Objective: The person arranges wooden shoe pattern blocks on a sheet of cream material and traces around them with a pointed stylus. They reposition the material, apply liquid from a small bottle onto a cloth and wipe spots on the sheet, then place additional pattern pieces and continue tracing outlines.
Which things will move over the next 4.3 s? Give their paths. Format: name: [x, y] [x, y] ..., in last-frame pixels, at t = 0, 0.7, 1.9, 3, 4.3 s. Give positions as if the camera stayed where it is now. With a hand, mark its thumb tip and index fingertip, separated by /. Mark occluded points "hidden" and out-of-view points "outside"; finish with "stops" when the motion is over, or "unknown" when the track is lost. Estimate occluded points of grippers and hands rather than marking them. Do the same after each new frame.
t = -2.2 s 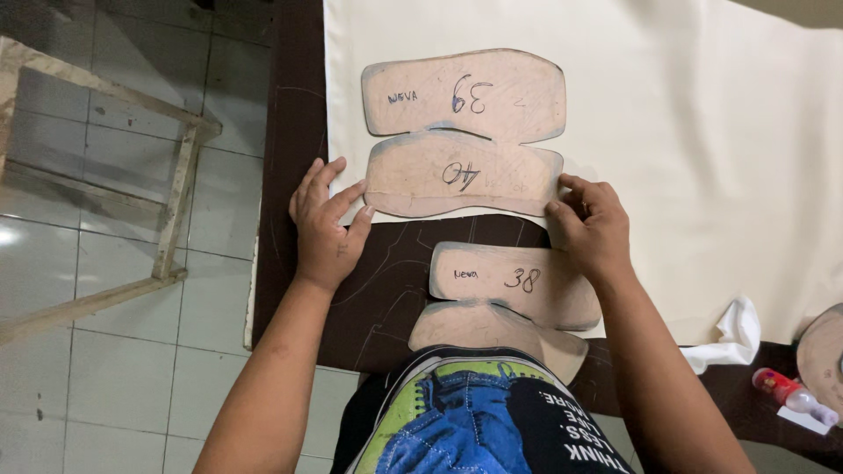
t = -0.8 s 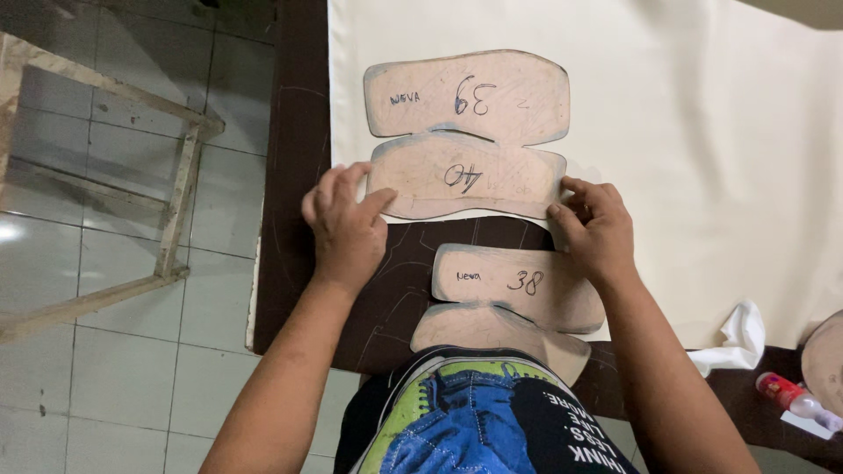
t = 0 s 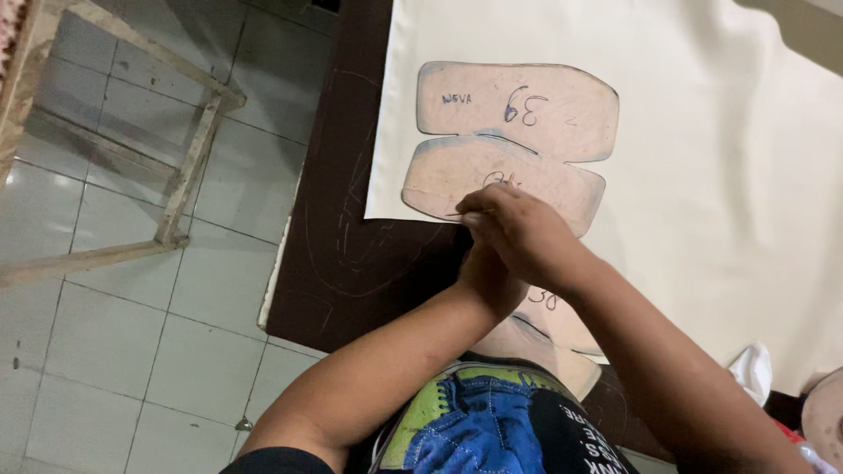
tan double shoe pattern marked 39 and 40: [511, 145] [514, 143] [524, 123] [517, 144] [525, 148]
thin yellow stylus: hidden hidden hidden [597, 64] [613, 232]
left hand: [533, 252]/[524, 209] [534, 245]/[531, 206] [532, 269]/[513, 203] [536, 268]/[524, 194] [548, 221]/[537, 213]
right hand: [479, 216]/[472, 209] [429, 216]/[425, 209] [433, 120]/[435, 121] [602, 58]/[604, 53] [618, 245]/[618, 238]

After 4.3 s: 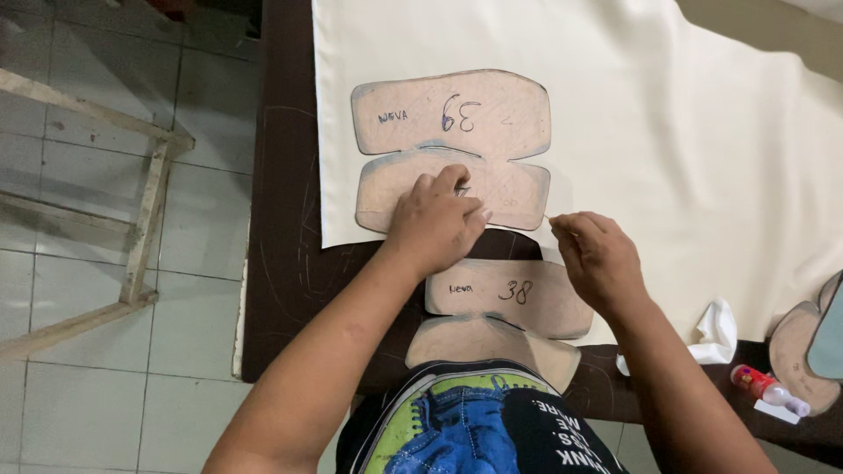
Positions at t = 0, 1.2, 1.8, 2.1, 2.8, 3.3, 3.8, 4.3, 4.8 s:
tan double shoe pattern marked 39 and 40: [452, 151] [455, 151] [449, 141] [449, 143] [407, 178] [358, 208] stops
thin yellow stylus: [551, 219] hidden [475, 142] [503, 141] [563, 138] [603, 136] [586, 142] [584, 224] [589, 234]
left hand: [486, 218]/[477, 212] [459, 155]/[464, 179] [449, 218]/[466, 197] [450, 219]/[469, 196] [344, 215]/[326, 199] [305, 255]/[278, 242] stops
right hand: [556, 230]/[556, 224] [394, 253]/[388, 242] [455, 145]/[454, 136] [468, 150]/[469, 146] [540, 203]/[523, 207] [598, 132]/[581, 130] [577, 141]/[564, 140] [572, 220]/[562, 213] [576, 225]/[565, 224]

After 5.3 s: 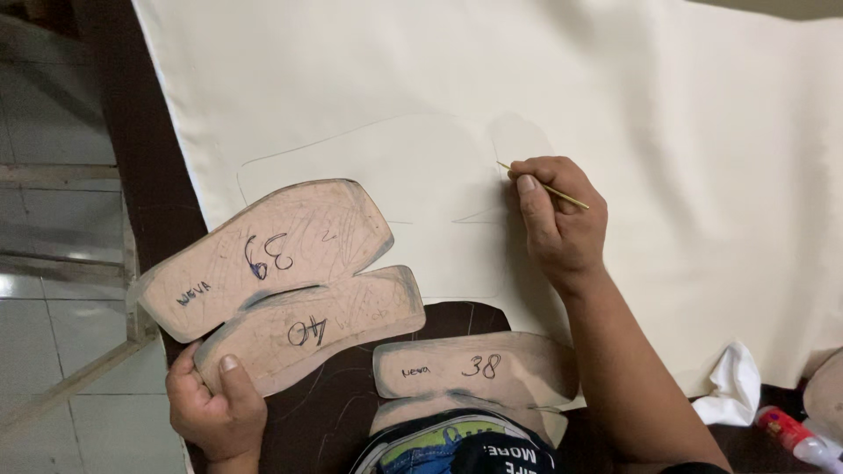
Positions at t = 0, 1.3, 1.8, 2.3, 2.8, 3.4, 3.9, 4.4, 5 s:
thin yellow stylus: [544, 186] [538, 180] [538, 183] [534, 174] [548, 182] [540, 187] [535, 177] [572, 219] [542, 275]
right hand: [528, 181]/[515, 174] [519, 171]/[508, 171] [520, 176]/[510, 174] [517, 170]/[506, 164] [524, 176]/[518, 167] [514, 181]/[513, 176] [509, 172]/[507, 167] [543, 218]/[540, 209] [518, 269]/[519, 265]

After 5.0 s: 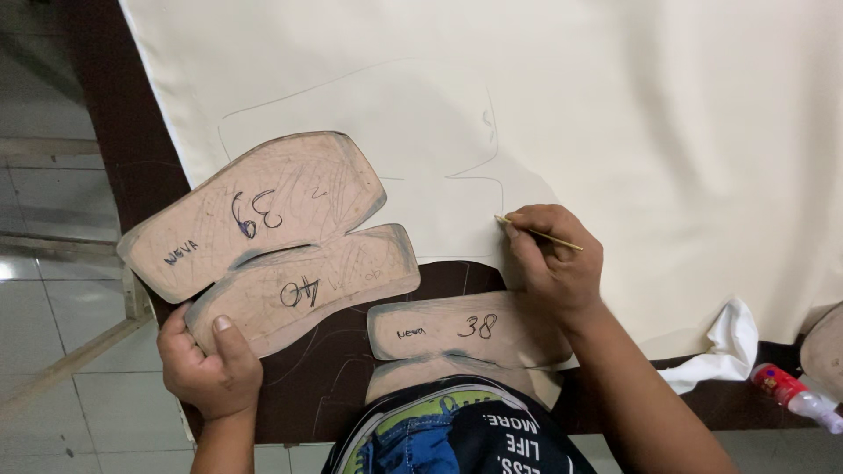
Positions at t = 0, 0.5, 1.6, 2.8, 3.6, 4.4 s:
tan double shoe pattern marked 39 and 40: [273, 244] [274, 244] outside hidden hidden hidden
tan double shoe pattern marked 38: [468, 349] [468, 349] [468, 349] [640, 424] [754, 319] [603, 378]
thin yellow stylus: [540, 233] [569, 251] hidden hidden hidden [649, 419]
small white cloth: [719, 350] [719, 350] [719, 350] [719, 350] [719, 350] [643, 389]
large cream material sheet: [527, 132] [527, 132] [527, 132] [527, 132] [527, 132] [549, 109]
left hand: [222, 316]/[190, 312] [222, 316]/[190, 310] outside outside [476, 381]/[464, 349] [309, 249]/[211, 242]
right hand: [516, 228]/[516, 223] [566, 237]/[546, 244] unknown

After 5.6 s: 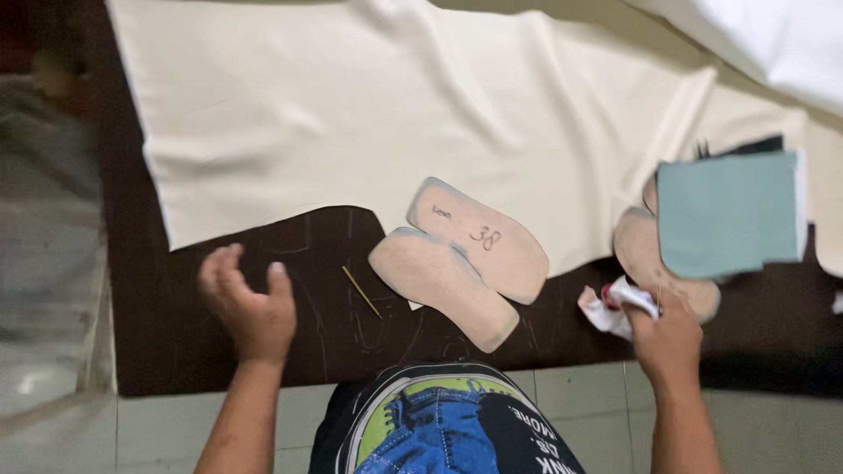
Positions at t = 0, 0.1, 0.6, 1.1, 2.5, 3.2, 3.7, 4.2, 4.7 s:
small white cloth: [614, 305] [604, 299] [215, 386] outside hidden hidden hidden hidden hidden
small bottle with red label: [611, 295] [591, 284] [215, 355] outside hidden hidden hidden hidden hidden
left hand: [277, 270]/[236, 247] [319, 291]/[302, 272] [256, 368]/[211, 319] outside [186, 457]/[166, 447] [287, 434]/[277, 418] [316, 391]/[309, 370] outside [422, 328]/[416, 305]
right hand: [628, 301]/[641, 289] [615, 298]/[621, 276] [278, 358]/[225, 334] outside unknown

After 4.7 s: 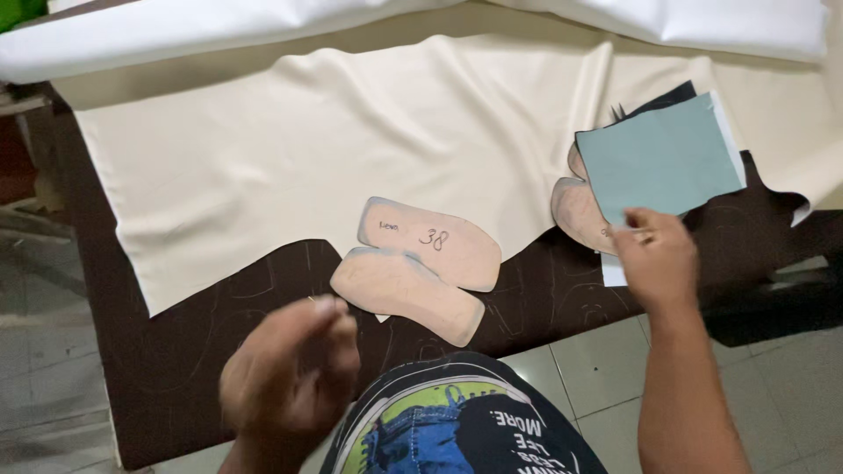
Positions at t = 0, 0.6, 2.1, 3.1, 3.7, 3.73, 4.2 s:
tan double shoe pattern marked 38: [418, 269] [418, 269] [477, 172] [444, 221] [438, 213] stops
thin yellow stylus: hidden hidden [566, 222] hidden hidden hidden [338, 367]
thin yellow stylus: [335, 322] [335, 322] [335, 322] [335, 322] [335, 322] [335, 322] [321, 351]
large cream material sheet: [395, 145] [382, 140] [367, 159] [379, 138] stops
left hand: [337, 319]/[322, 298] [352, 305]/[333, 289] [147, 209]/[136, 219] [268, 302]/[261, 295] [273, 393]/[272, 421] [274, 395]/[283, 416] [232, 423]/[221, 446]
right hand: [613, 235]/[626, 222] [547, 216]/[561, 222] [535, 218]/[542, 217] [497, 172]/[502, 150] [467, 296]/[459, 275] [457, 306]/[447, 284] [349, 355]/[338, 342]

